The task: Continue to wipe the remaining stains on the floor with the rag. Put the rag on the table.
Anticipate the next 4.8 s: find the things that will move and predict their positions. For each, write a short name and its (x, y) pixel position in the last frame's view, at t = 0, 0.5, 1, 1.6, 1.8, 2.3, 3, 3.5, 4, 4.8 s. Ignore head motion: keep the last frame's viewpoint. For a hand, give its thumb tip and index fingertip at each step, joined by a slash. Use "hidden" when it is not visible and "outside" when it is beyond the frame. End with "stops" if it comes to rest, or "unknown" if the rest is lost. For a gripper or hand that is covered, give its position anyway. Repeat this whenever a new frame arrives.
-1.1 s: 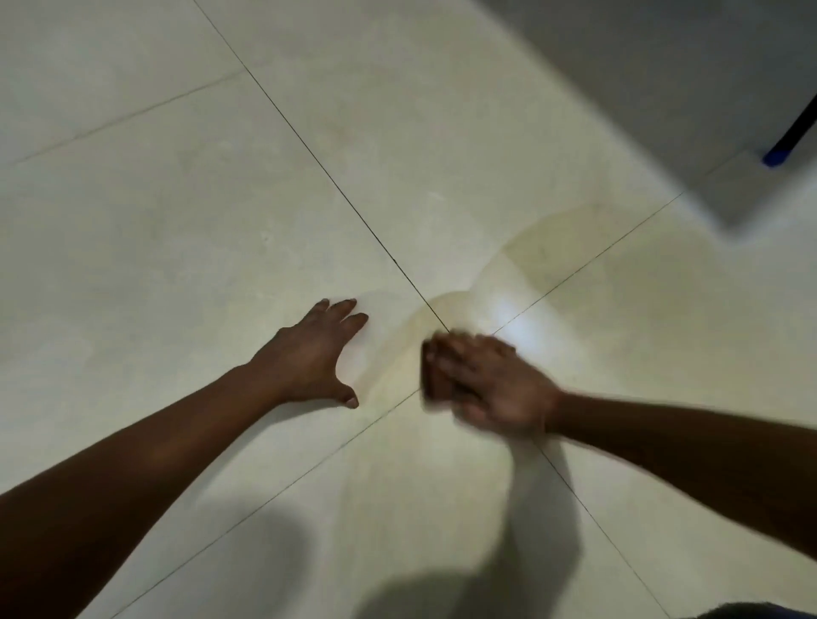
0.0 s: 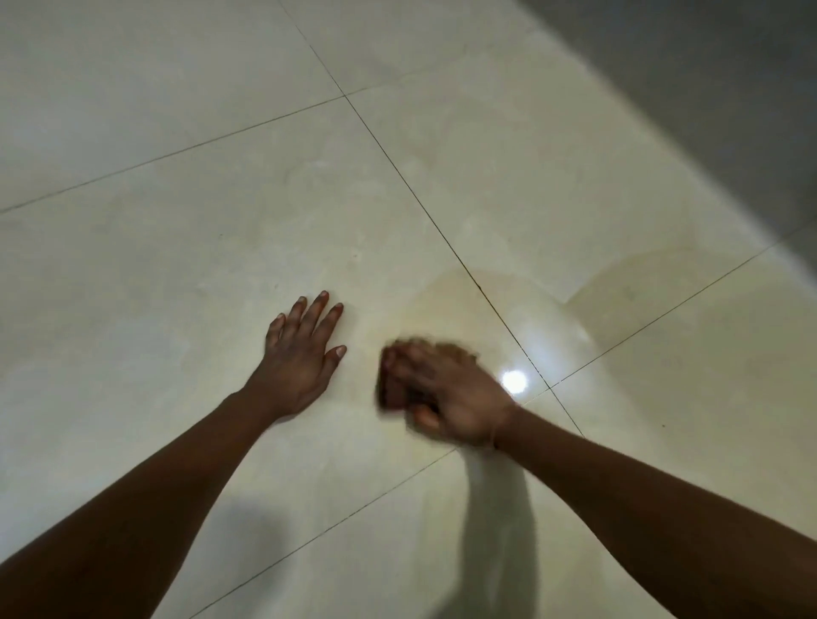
brown checkered rag: (408, 376) (442, 286) (464, 422) (490, 435) (631, 531) hidden hidden hidden hidden hidden
left hand: (339, 346)/(335, 307) (341, 345)/(334, 305) (443, 339)/(430, 305) (473, 347)/(462, 325) (549, 434)/(542, 416) unknown
right hand: (414, 407)/(393, 358) (424, 311)/(438, 268) (467, 456)/(444, 396) (489, 459)/(474, 418) (648, 566)/(619, 540) unknown

